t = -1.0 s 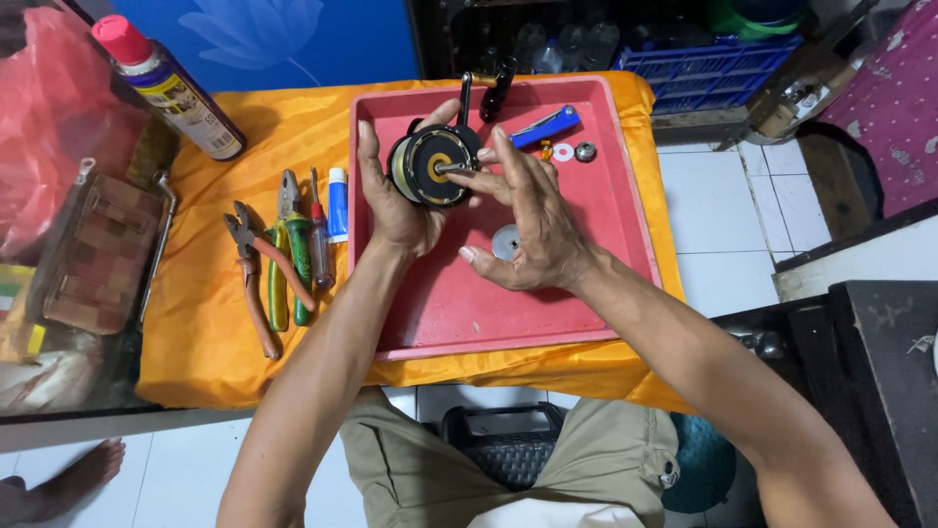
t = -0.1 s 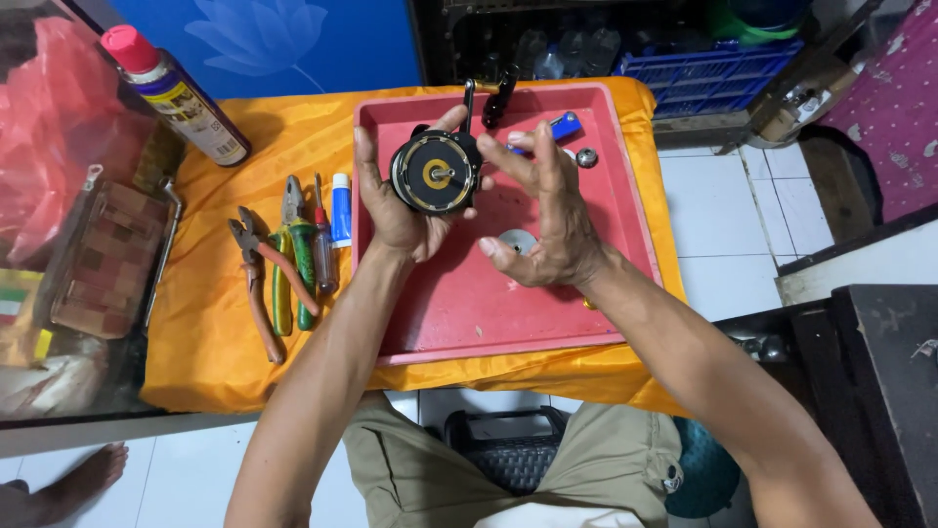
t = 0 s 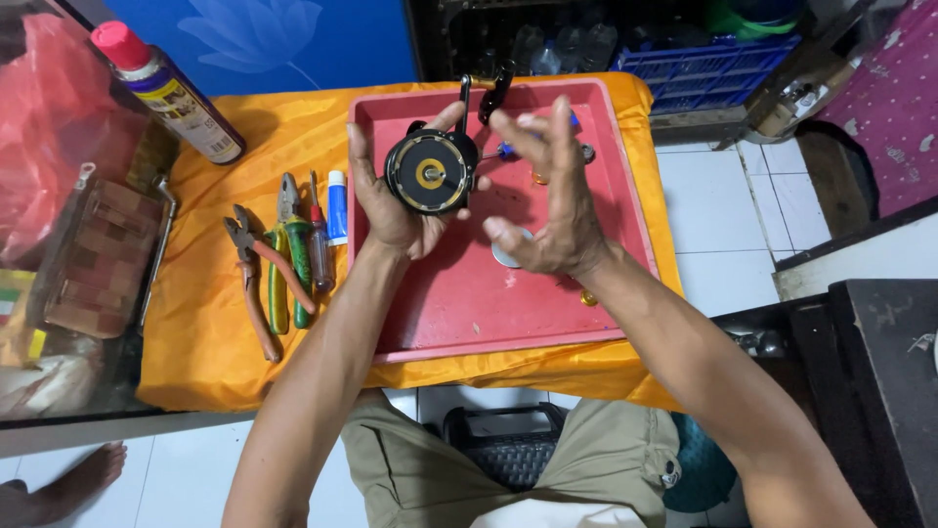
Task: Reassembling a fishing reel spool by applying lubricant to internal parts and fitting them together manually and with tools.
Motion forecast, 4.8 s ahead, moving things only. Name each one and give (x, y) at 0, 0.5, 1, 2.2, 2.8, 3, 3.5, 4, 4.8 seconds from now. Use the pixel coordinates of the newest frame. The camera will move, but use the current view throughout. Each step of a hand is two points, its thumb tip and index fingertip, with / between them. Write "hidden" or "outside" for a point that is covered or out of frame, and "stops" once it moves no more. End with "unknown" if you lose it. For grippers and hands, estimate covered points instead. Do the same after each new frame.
left hand: (343, 135)/(460, 109) (322, 144)/(438, 97) (318, 145)/(441, 101) (331, 146)/(456, 112) (336, 146)/(449, 110) (341, 143)/(449, 114) (350, 141)/(444, 115) (390, 136)/(469, 138) (351, 139)/(445, 143)
right hand: (485, 221)/(557, 105) (521, 162)/(518, 139) (494, 195)/(506, 160) (450, 303)/(438, 248) (458, 235)/(462, 181) (460, 238)/(455, 182) (477, 217)/(465, 172) (492, 205)/(477, 171) (518, 275)/(510, 248)

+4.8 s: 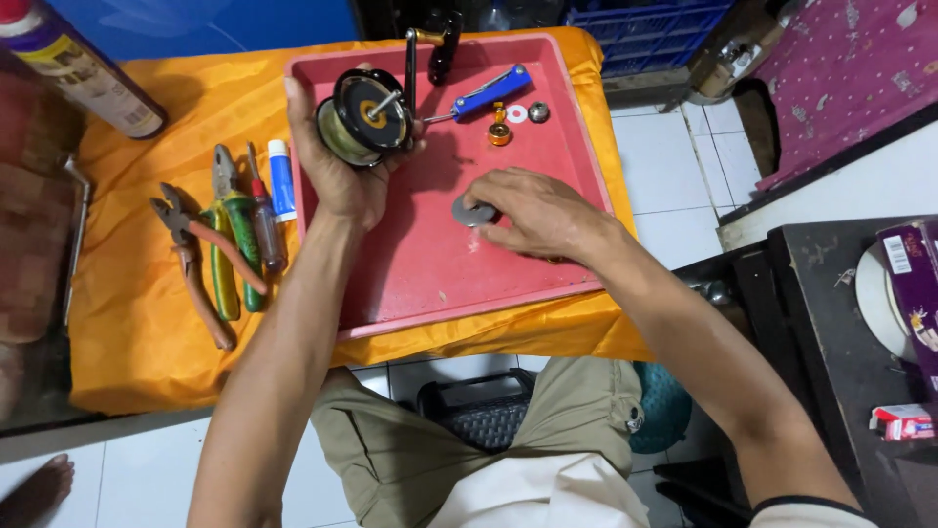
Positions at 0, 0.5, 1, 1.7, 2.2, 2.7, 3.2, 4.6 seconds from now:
round silver metal disc: (473, 210) (489, 157) (476, 99) (472, 113) (457, 121) (456, 124) (456, 120) (465, 129)
left hand: (288, 93)/(395, 98) (304, 95)/(386, 74) (326, 93)/(390, 78) (363, 99)/(412, 90) (359, 95)/(403, 83) (357, 99)/(400, 81) (367, 100)/(399, 80) (415, 129)/(365, 69)
right hand: (481, 238)/(472, 210) (495, 155)/(491, 155) (487, 116)/(485, 72) (465, 151)/(468, 84) (452, 156)/(457, 93) (476, 133)/(456, 111) (482, 129)/(459, 112) (466, 157)/(467, 122)

